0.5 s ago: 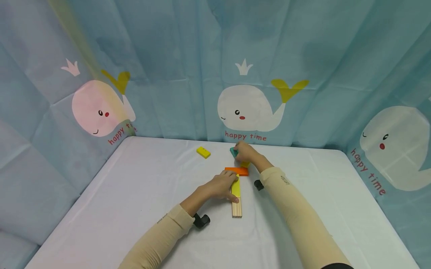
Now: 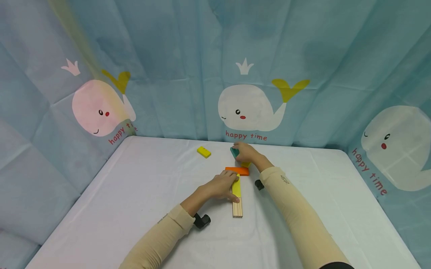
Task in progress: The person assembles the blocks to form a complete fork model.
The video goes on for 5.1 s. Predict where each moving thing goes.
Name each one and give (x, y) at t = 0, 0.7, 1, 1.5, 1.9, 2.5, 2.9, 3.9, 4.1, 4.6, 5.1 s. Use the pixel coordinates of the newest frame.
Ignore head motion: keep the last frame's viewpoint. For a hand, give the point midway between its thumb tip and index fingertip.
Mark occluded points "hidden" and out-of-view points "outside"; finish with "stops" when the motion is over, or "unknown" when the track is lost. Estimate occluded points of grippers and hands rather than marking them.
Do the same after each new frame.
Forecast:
teal block: (235, 152) (235, 153) (235, 154) (235, 156) (235, 158) stops
right hand: (230, 154) (228, 154) (228, 155) (228, 157) (228, 159) (226, 161) (228, 162) stops

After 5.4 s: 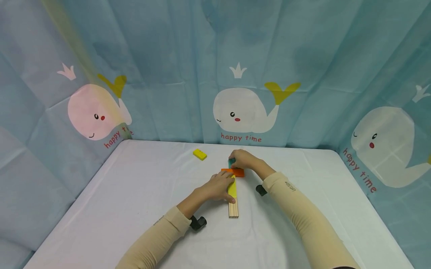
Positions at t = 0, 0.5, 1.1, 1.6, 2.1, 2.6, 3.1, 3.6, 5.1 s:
left hand: (231, 192) (233, 192) (232, 192) (232, 192) (232, 192) (232, 192) (229, 190) (226, 189) (204, 160)
right hand: (226, 164) (225, 164) (226, 164) (225, 164) (226, 165) (227, 168) (231, 172) (230, 177) (229, 187)

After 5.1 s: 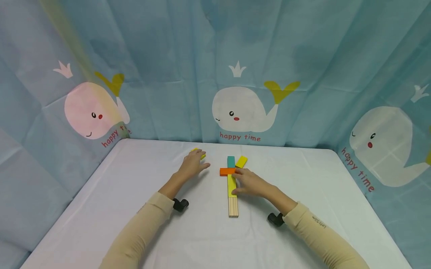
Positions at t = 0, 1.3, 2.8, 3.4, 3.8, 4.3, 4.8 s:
left hand: (202, 159) (197, 153) (196, 154) (195, 154) (195, 155) (198, 154) (202, 155)

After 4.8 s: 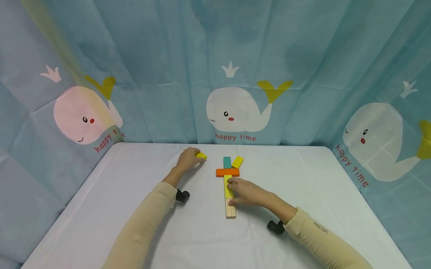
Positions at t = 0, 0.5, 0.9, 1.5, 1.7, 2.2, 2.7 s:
short yellow block: (200, 155) (204, 155) (208, 156) (215, 159) (216, 160) (217, 162) hidden
left hand: (197, 156) (202, 157) (205, 157) (212, 161) (214, 162) (215, 163) unknown

